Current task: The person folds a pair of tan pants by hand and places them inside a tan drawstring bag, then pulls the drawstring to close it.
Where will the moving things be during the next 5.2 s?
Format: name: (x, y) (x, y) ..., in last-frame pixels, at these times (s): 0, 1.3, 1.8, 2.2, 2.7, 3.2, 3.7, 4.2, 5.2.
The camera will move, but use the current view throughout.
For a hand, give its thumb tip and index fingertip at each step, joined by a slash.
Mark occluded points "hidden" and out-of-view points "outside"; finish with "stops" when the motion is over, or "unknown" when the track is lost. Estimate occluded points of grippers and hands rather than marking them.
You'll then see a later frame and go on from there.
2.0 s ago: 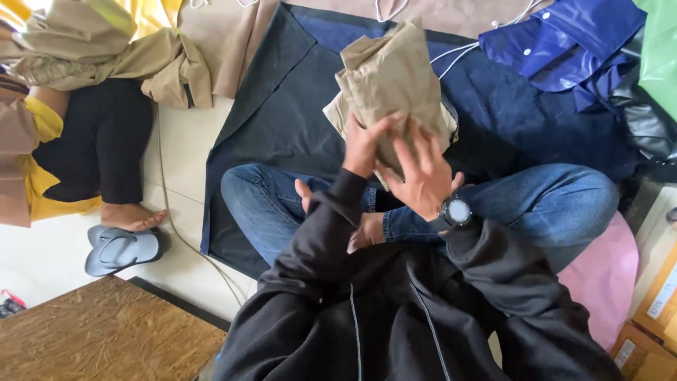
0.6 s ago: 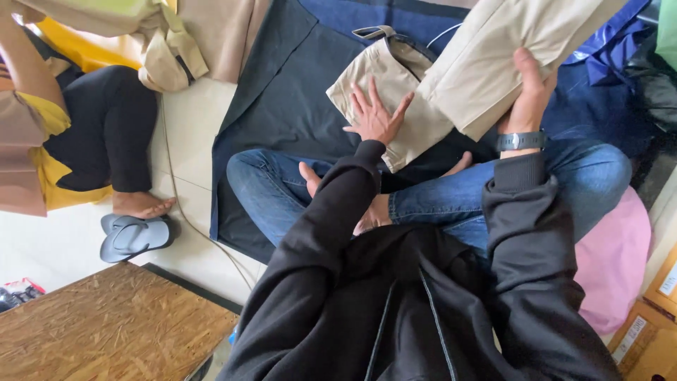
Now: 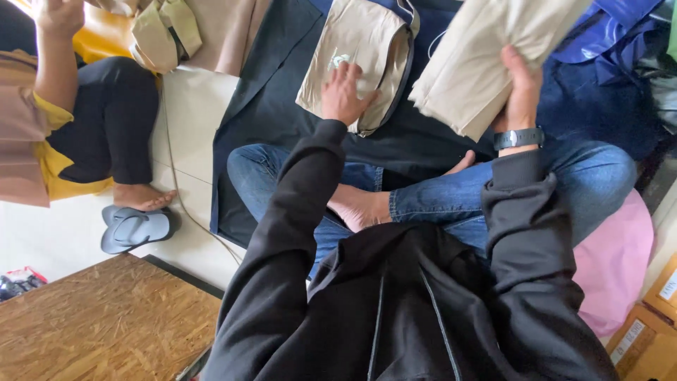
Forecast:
folded tan pants: (495, 55) (405, 111) (405, 130) (406, 118) (409, 111) (413, 107) (423, 100) (430, 99) (425, 92)
tan zippered pouch bag: (354, 64) (335, 62) (340, 64) (362, 55) (371, 59) (381, 56) (383, 61) (388, 66) (382, 62)
left hand: (372, 90)/(357, 74) (349, 82)/(347, 60) (370, 79)/(355, 80) (359, 99)/(357, 82) (362, 120)/(352, 124) (366, 111)/(361, 107) (376, 122)/(372, 119) (409, 133)/(388, 119) (388, 120)/(379, 125)
right hand: (509, 55)/(504, 42) (410, 99)/(419, 85) (405, 112)/(405, 114) (412, 99)/(415, 94) (412, 86)/(427, 82) (430, 79)/(428, 86) (448, 71)/(442, 77) (437, 63)/(448, 69) (434, 87)/(433, 90)

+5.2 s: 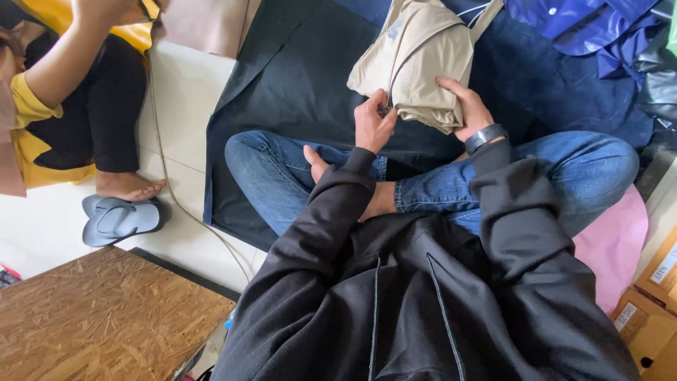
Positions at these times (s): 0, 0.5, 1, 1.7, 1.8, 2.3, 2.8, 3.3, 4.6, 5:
tan zippered pouch bag: (400, 48) (404, 46) (403, 49) (407, 47) (408, 43) (407, 47) (408, 55) (420, 42) (413, 51) (416, 62)
left hand: (394, 110)/(385, 115) (405, 107)/(395, 98) (407, 108)/(396, 106) (406, 108)/(399, 105) (402, 108)/(398, 104) (406, 106)/(402, 106) (402, 109)/(395, 118) (397, 107)/(386, 114) (385, 113)/(374, 114) (410, 126)/(403, 132)
right hand: (442, 78)/(439, 81) (442, 73)/(446, 78) (436, 80)/(438, 87) (440, 79)/(436, 87) (440, 80)/(435, 87) (438, 79)/(439, 86) (422, 80)/(433, 87) (434, 74)/(437, 79) (422, 74)/(423, 89) (431, 82)/(437, 84)

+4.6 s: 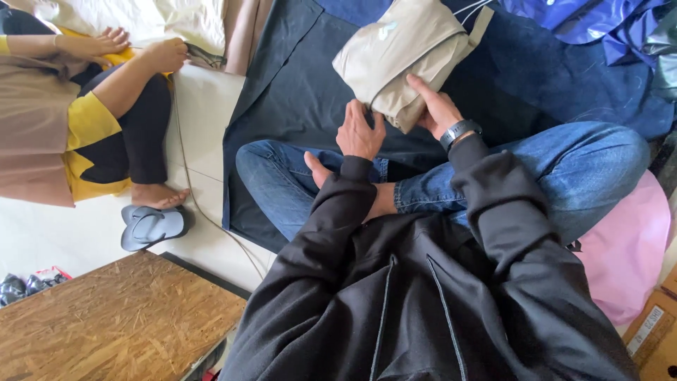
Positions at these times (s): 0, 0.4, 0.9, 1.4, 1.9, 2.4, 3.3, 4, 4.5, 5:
folded tan pants: (415, 87) (428, 91) (414, 92) (391, 82) (379, 95) (391, 138) (406, 110) (400, 119) (403, 109) (405, 98)
tan zippered pouch bag: (397, 51) (396, 60) (378, 65) (355, 62) (359, 87) (373, 52) (406, 59) (376, 72) (387, 78) (375, 71)
left hand: (377, 112)/(365, 115) (397, 121)/(390, 128) (389, 135)/(382, 138) (371, 106)/(357, 112) (373, 52)/(367, 31) (414, 82)/(409, 50) (374, 125)/(365, 130) (384, 137)/(374, 146) (399, 152)/(385, 157) (359, 132)/(348, 147)
right hand: (408, 72)/(417, 86) (420, 78)/(430, 81) (408, 70)/(414, 77) (382, 111)/(405, 70) (371, 112)/(387, 70) (389, 102)/(406, 87) (404, 96)/(416, 98) (389, 97)/(388, 102) (391, 103)/(385, 109) (364, 118)/(364, 120)

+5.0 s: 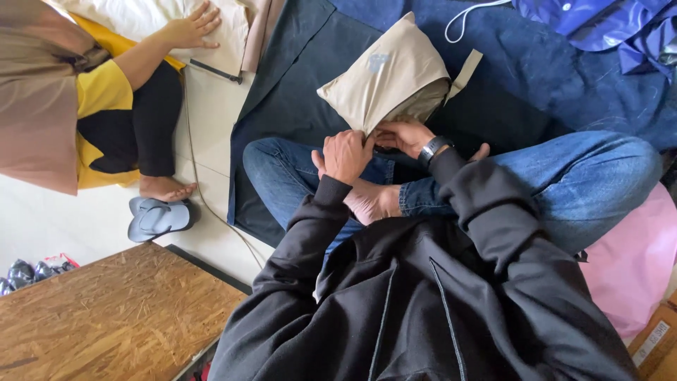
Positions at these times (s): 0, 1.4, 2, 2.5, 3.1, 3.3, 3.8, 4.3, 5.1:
folded tan pants: (418, 105) (415, 70) hidden hidden hidden hidden hidden hidden hidden
tan zippered pouch bag: (389, 76) (374, 66) (379, 68) (374, 68) (385, 65) (383, 59) (398, 63) (395, 58) (397, 63)
left hand: (371, 137)/(359, 151) (399, 78)/(385, 80) (403, 88)/(387, 94) (402, 99)/(384, 110) (412, 99)/(391, 110) (415, 90)/(394, 92) (427, 79)/(426, 44) (428, 77)/(427, 36) (426, 83)/(427, 40)
right hand: (376, 123)/(375, 124) (399, 90)/(398, 84) (396, 80)/(401, 74) (401, 77)/(402, 72) (424, 65)/(417, 59) (430, 62)/(423, 54) (440, 56)/(432, 47) (441, 59)/(434, 53) (477, 58)/(479, 55)

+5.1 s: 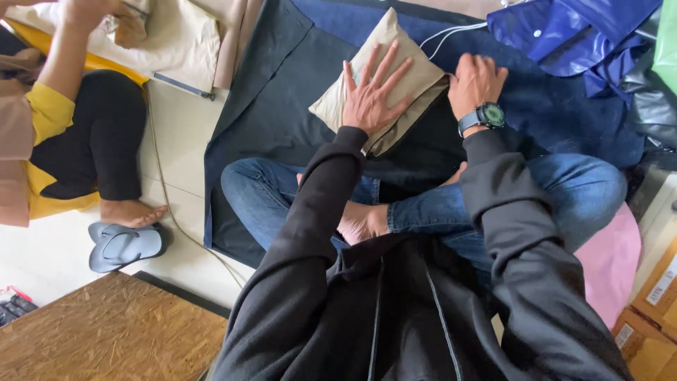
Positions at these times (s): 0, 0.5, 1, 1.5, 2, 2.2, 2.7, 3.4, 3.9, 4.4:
left hand: (410, 104)/(412, 61) (351, 104)/(350, 93) (348, 139)/(349, 148) (362, 142)/(364, 151) (374, 140)/(375, 147) (374, 139)/(376, 147) (373, 146)/(377, 152) (343, 147)/(349, 148) (329, 148)/(333, 148) (423, 92)/(423, 51)
right hand: (459, 78)/(462, 77) (394, 135)/(395, 130) (368, 162)/(379, 153) (378, 145)/(383, 151) (376, 140)/(394, 145) (371, 157)/(381, 154) (381, 153)/(381, 150) (381, 138)/(387, 141) (451, 102)/(457, 105) (416, 114)/(421, 133)

